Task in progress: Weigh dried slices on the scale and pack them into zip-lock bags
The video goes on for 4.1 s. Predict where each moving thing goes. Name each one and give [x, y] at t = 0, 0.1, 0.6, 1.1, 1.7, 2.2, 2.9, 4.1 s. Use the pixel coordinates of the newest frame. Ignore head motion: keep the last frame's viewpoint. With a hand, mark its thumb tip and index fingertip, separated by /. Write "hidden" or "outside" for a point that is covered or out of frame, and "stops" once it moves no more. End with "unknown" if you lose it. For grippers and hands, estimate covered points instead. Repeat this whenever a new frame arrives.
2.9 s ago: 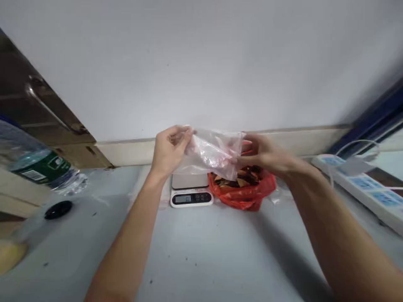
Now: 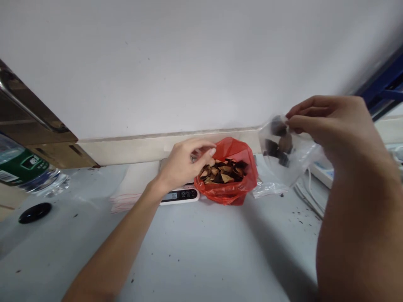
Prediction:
clear zip-lock bag: hidden [271, 157] [212, 150] [199, 158] [190, 168] [190, 173] [190, 174] [225, 146]
left hand: [214, 150]/[217, 150] [214, 141]/[217, 141] [186, 147]/[192, 131] [179, 142]/[174, 130] [205, 162]/[204, 173] [196, 170]/[195, 178] [199, 156]/[198, 166] [217, 135]/[215, 121]

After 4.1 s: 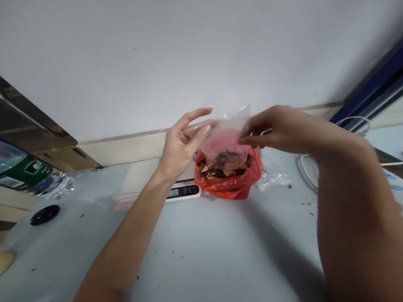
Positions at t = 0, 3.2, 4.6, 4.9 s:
clear zip-lock bag: [224, 138] [136, 188] [126, 183] [126, 183]
clear zip-lock bag: hidden hidden [282, 150] [278, 137]
left hand: [213, 127]/[211, 112] [153, 180]/[155, 163] [223, 166]/[223, 166] [205, 121]/[206, 125]
right hand: [236, 146]/[241, 148] [204, 173]/[214, 183] [278, 139]/[279, 146] [268, 117]/[277, 120]

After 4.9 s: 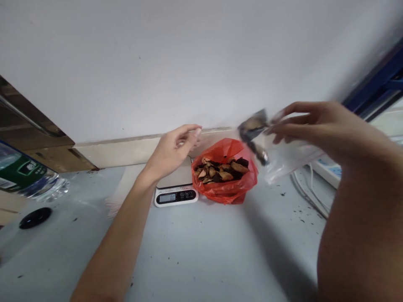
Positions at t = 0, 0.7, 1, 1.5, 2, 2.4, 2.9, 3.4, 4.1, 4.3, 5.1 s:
clear zip-lock bag: [272, 147] [195, 154] [179, 168] [177, 173] [180, 174] [185, 169] [205, 137] [216, 150] [237, 132] [236, 126] [233, 130]
left hand: [205, 129]/[205, 132] [170, 133]/[167, 136] [171, 147]/[168, 141] [188, 165]/[193, 172] [188, 166]/[191, 171] [186, 158]/[189, 162] [181, 132]/[177, 123] [208, 136]/[204, 128] [214, 149]/[216, 143] [212, 146]/[213, 139] [213, 145]/[213, 145]
right hand: [263, 128]/[271, 131] [211, 160]/[227, 162] [196, 165]/[204, 167] [193, 164]/[199, 155] [200, 163]/[208, 155] [203, 157]/[195, 159] [210, 154]/[206, 116] [244, 156]/[246, 147] [241, 146]/[247, 145] [240, 141]/[239, 137] [238, 138]/[241, 137]

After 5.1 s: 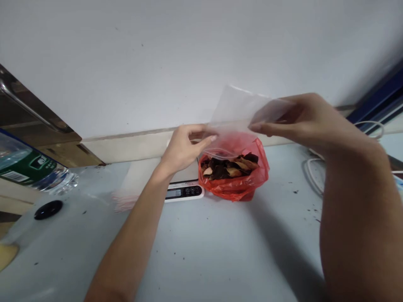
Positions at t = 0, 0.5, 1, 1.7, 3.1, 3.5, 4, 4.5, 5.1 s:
clear zip-lock bag: [242, 122] [239, 110] [215, 118] [211, 138] [131, 182] [139, 182] [132, 168] stops
left hand: [220, 138]/[220, 138] [219, 140]/[213, 139] [213, 114]/[205, 113] [193, 118]/[186, 121] [133, 182]/[148, 166] [157, 177]/[156, 163] [150, 167]/[152, 154] [186, 169]/[192, 168] [183, 179]/[188, 177]
right hand: [248, 130]/[252, 129] [237, 138]/[239, 125] [233, 143]/[243, 140] [232, 134]/[244, 136] [137, 203]/[135, 208] [138, 217]/[134, 210] [167, 189]/[159, 196] [223, 160]/[235, 167] [239, 141]/[236, 140]

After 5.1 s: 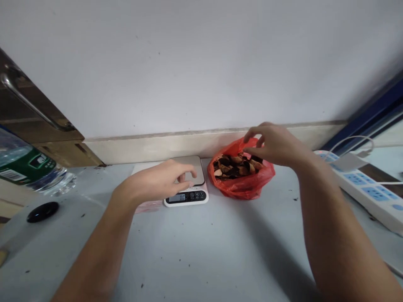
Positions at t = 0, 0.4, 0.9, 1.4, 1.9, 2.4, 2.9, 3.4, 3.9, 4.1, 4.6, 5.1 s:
bunch of brown dried slices: hidden hidden hidden hidden hidden hidden hidden hidden hidden [237, 163] [225, 149] [180, 170]
left hand: [191, 183]/[194, 181] [184, 186]/[185, 184] [178, 184]/[181, 180] [184, 183]/[190, 177] [203, 192]/[214, 175] [189, 186]/[196, 173] [196, 192]/[202, 180] [197, 192]/[203, 181] [195, 192]/[202, 179] [195, 193]/[202, 178] [178, 180]/[183, 165] [169, 178]/[171, 165]
right hand: [245, 148]/[241, 147] [226, 161]/[230, 166] [240, 187]/[244, 186] unknown

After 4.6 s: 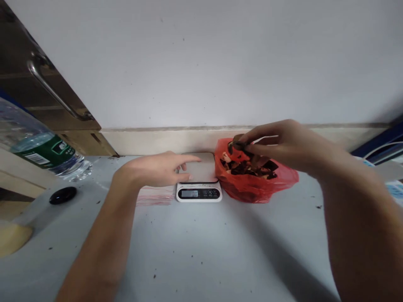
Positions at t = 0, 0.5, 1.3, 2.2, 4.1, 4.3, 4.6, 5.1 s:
clear zip-lock bag: [156, 188] [156, 188] [156, 188] [155, 166] [171, 168] [173, 168] [177, 166] [174, 159]
bunch of brown dried slices: [244, 147] [193, 165] [200, 170] hidden [196, 166] [198, 162] [195, 159] [186, 148]
left hand: [193, 175]/[196, 161] [183, 172]/[184, 160] [174, 180]/[174, 173] [166, 156]/[164, 141] [176, 187]/[185, 162] [180, 186]/[188, 163] [185, 183]/[190, 152] [189, 170]/[191, 144]
right hand: [250, 148]/[237, 149] [209, 170]/[189, 176] [249, 149]/[237, 146] [167, 160]/[159, 158] [203, 169]/[194, 174] [201, 165]/[191, 167] [199, 165]/[186, 168] [184, 154]/[188, 143]

